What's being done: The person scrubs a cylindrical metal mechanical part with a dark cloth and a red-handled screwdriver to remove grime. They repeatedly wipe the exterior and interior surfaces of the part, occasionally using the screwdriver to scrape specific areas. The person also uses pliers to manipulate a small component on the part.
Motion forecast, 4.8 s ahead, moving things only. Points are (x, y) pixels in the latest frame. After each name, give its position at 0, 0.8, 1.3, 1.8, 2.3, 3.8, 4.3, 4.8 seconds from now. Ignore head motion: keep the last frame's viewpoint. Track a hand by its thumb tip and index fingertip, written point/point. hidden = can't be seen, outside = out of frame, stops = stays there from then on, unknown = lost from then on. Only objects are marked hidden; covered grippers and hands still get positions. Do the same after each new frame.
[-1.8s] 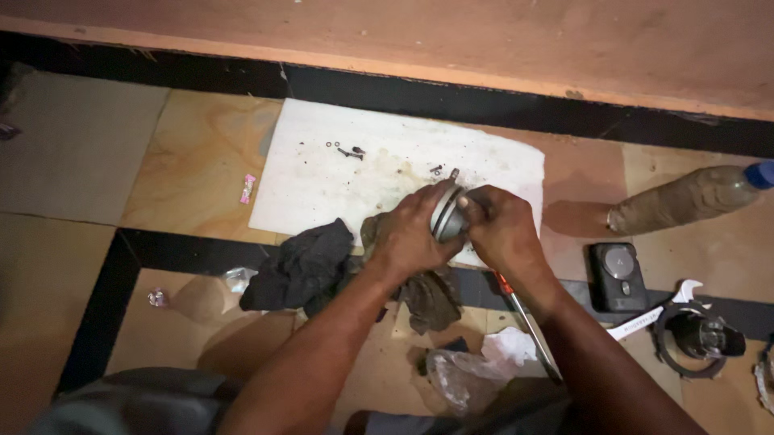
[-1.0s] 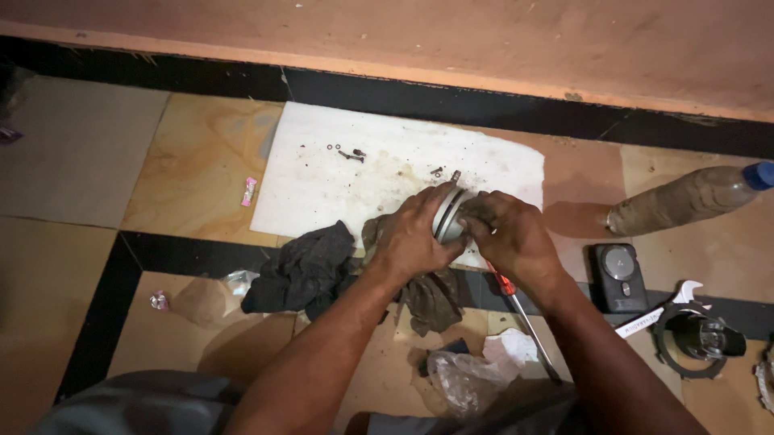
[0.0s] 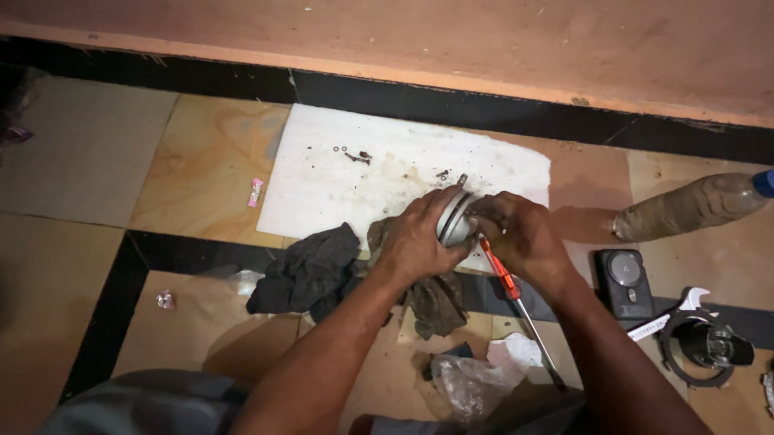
round silver metal housing: (457, 220) (450, 228) (448, 226) (450, 211) (453, 211) (446, 206) (426, 214) (423, 221)
left hand: (471, 243)/(458, 184) (454, 260)/(444, 201) (453, 258)/(438, 196) (460, 239)/(430, 189) (451, 245)/(429, 187) (463, 224)/(429, 176) (437, 216)/(409, 191) (432, 215)/(407, 204)
right hand: (478, 226)/(476, 216) (454, 255)/(458, 197) (450, 250)/(457, 193) (460, 228)/(469, 219) (457, 217)/(458, 221) (455, 212)/(460, 212) (450, 217)/(433, 209) (443, 209)/(435, 214)

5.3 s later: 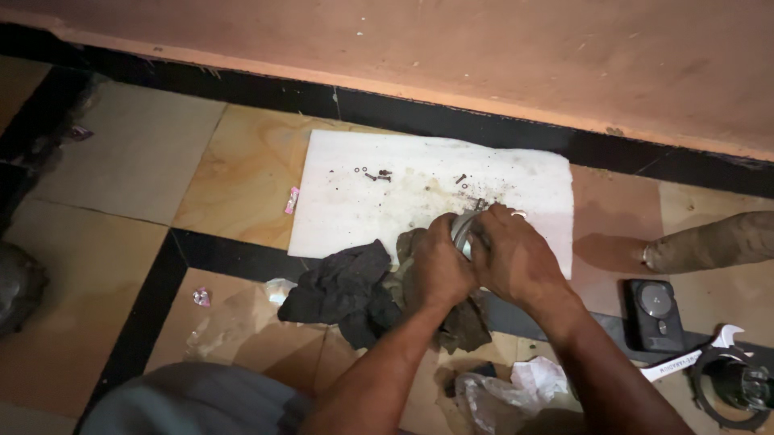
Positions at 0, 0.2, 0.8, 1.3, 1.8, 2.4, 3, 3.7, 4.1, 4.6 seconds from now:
round silver metal housing: (466, 233) (467, 233) (470, 233) (473, 238) (473, 234) (470, 228) (480, 226) stops
small dark screw: (461, 179) (461, 179) (461, 179) (461, 179) (461, 179) (461, 179) (461, 179) (479, 171) hidden hidden
left hand: (473, 237)/(455, 216) (473, 234)/(455, 212) (483, 246)/(459, 212) (482, 242)/(467, 218) (485, 244)/(470, 218) (488, 249)/(467, 213) (496, 245)/(458, 214) stops
right hand: (474, 242)/(479, 230) (477, 243)/(480, 236) (477, 236)/(478, 231) (485, 243)/(489, 235) (479, 243)/(488, 233) (475, 223)/(485, 223) (450, 149)/(443, 139) (483, 175)/(483, 168) (478, 183)/(479, 183) (474, 189)/(476, 182)

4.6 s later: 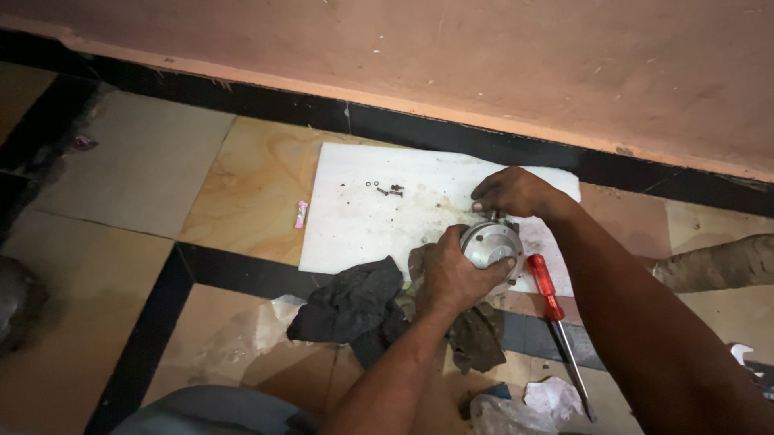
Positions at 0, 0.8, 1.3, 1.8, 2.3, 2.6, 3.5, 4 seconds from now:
right hand: (479, 206)/(480, 199) (476, 213)/(481, 208) (540, 228)/(533, 233) (519, 242)/(517, 235) (516, 241)/(516, 239) (512, 244)/(519, 242) (515, 244)/(519, 237) (516, 233)/(509, 252)

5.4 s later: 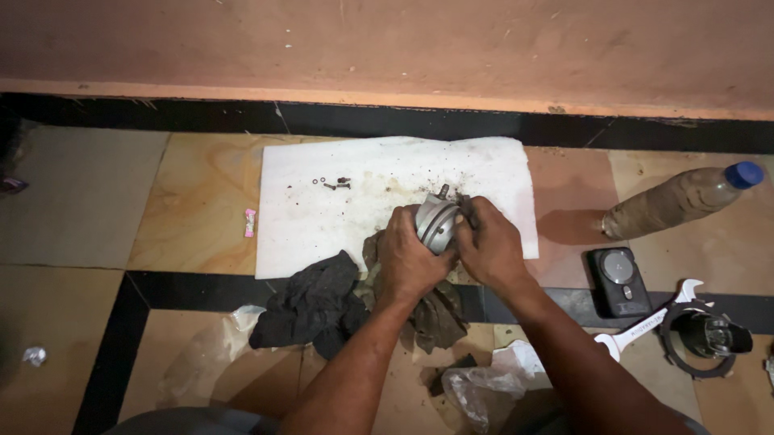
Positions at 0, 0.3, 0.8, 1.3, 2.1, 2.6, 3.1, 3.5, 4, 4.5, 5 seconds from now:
round silver metal housing: (438, 224) (439, 225) (439, 225) (443, 229) (438, 226) (437, 225) (436, 225) (419, 217) (436, 203) (418, 214) (418, 220)
small metal washer: (323, 180) (323, 180) (323, 180) (323, 180) (323, 180) (323, 180) (323, 180) (323, 180) (323, 180) (355, 189) (392, 199)
left hand: (458, 245)/(417, 208) (457, 243)/(416, 211) (460, 245)/(416, 212) (460, 243)/(422, 217) (456, 243)/(418, 210) (455, 242)/(417, 210) (457, 240)/(419, 211) (442, 218)/(400, 205) (438, 218)/(400, 210) (441, 214)/(405, 210) (430, 218)/(384, 209)
right hand: (460, 219)/(468, 215) (467, 207)/(465, 224) (466, 202)/(465, 234) (463, 206)/(460, 234) (463, 222)/(460, 206) (465, 223)/(462, 215) (460, 217)/(461, 205) (446, 201)/(456, 205) (332, 187)/(343, 179) (319, 178)/(320, 176) (459, 215)/(460, 214)

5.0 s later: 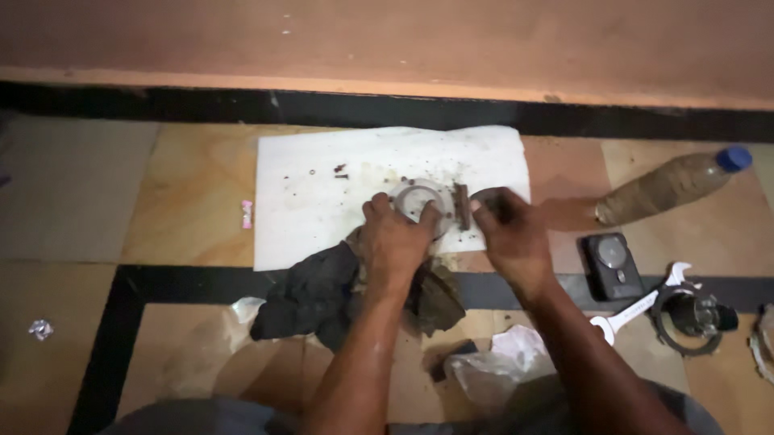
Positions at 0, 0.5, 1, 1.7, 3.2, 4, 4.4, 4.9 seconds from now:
round silver metal housing: (422, 208) (439, 209) (439, 209) (439, 209) (420, 220) (426, 210) (433, 209) (435, 211)
small metal washer: (393, 187) (441, 197) (439, 194) (437, 189) hidden hidden hidden hidden
left hand: (432, 206)/(384, 199) (444, 197)/(439, 194) (436, 193)/(441, 196) (432, 191)/(435, 190) (427, 219)/(380, 198) (441, 239)/(400, 195) (449, 237)/(412, 193) (447, 231)/(418, 194)
right hand: (462, 201)/(462, 202) (445, 202)/(443, 197) (444, 192)/(436, 188) (448, 183)/(441, 188) (447, 205)/(445, 205) (436, 211)/(432, 191) (450, 228)/(446, 217) (447, 229)/(450, 224)

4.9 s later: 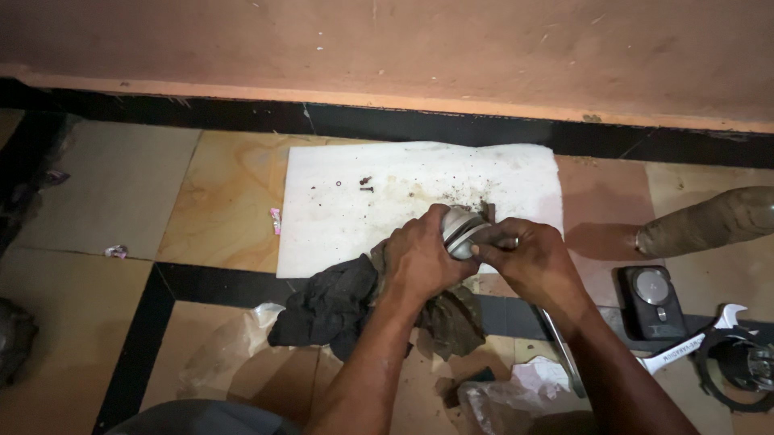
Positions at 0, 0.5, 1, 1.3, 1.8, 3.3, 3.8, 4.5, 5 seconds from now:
left hand: (475, 252)/(448, 212) (477, 258)/(451, 211) (477, 255)/(449, 209) (477, 270)/(456, 215) (477, 276)/(458, 217) (471, 260)/(446, 212) (458, 264)/(435, 214) (453, 273)/(440, 206) (458, 274)/(443, 211)
right hand: (476, 251)/(480, 245) (476, 242)/(477, 234) (477, 244)/(478, 235) (486, 252)/(479, 227) (481, 261)/(473, 238) (468, 248)/(477, 235) (466, 250)/(464, 235) (467, 249)/(473, 220) (462, 254)/(470, 225)

